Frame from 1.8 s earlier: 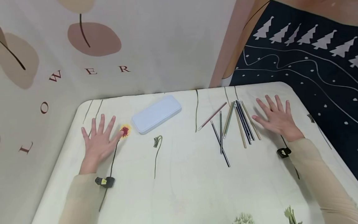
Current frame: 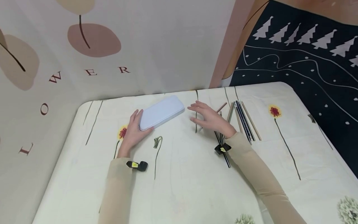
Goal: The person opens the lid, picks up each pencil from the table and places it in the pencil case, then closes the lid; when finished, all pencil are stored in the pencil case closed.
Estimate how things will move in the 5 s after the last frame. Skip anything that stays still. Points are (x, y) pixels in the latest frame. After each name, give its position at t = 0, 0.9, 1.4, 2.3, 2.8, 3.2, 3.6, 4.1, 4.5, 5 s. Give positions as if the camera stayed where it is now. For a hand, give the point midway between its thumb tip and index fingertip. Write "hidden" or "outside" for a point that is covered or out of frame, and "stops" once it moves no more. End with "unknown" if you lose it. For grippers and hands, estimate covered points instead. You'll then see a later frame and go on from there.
light blue pencil case: (162, 113) (168, 112) (168, 112) (169, 113) (169, 113) (170, 116) stops
left hand: (142, 118) (149, 117) (150, 117) (151, 116) (151, 117) (154, 120) (154, 121) (151, 120) (148, 119) (146, 118)
right hand: (185, 114) (168, 115) (167, 115) (168, 112) (168, 112) (171, 110) (179, 110) (185, 114) (187, 113) (185, 102)

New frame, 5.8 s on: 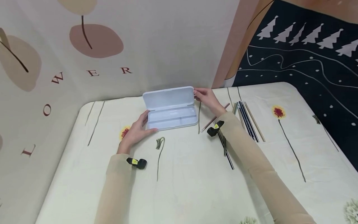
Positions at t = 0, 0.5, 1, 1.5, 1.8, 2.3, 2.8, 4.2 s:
right hand: (188, 90) (188, 92) (193, 94) (201, 93) (208, 94) (221, 100) (236, 105) (250, 117)

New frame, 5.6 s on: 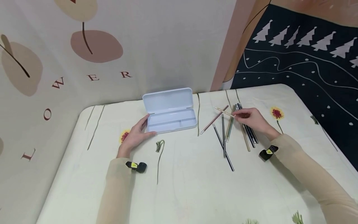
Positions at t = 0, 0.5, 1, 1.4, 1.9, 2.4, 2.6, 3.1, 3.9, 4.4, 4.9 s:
tan wooden pencil: (233, 116) (219, 115) (205, 115) (197, 114) (190, 111) (181, 112) (176, 115) (171, 117) (171, 119) hidden hidden
right hand: (230, 116) (216, 115) (202, 114) (195, 114) (186, 111) (176, 112) (171, 115) (166, 116) (166, 119) (166, 119) (168, 115)

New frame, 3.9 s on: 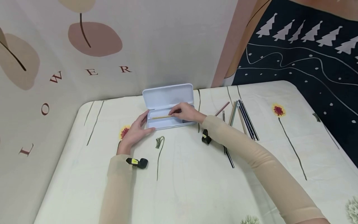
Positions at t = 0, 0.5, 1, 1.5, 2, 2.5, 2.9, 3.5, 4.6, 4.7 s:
right hand: (166, 116) (166, 115) (168, 112) (174, 110) (184, 108) (197, 106) (208, 105) (222, 107) (240, 110) (241, 110)

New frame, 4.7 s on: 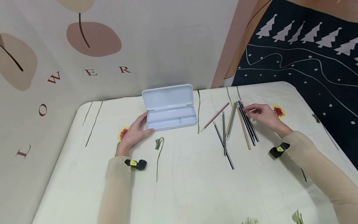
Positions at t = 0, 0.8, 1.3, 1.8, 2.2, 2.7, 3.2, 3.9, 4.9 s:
dark striped pencil: (249, 121) (249, 120) (248, 119) (250, 117) (248, 115) (242, 115) (228, 113) (211, 114) (186, 113)
right hand: (241, 111) (243, 114) (242, 113) (242, 110) (240, 110) (233, 110) (223, 111) (208, 115) (181, 113)

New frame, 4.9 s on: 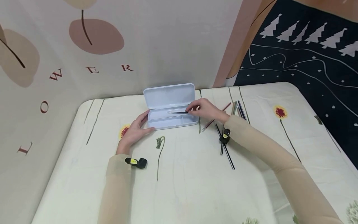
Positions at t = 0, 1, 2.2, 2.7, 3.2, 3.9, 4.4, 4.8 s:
dark striped pencil: (188, 113) (174, 116) stops
right hand: (183, 112) (166, 116) (177, 110) (190, 113) (203, 120) (221, 119) (236, 117) (241, 117)

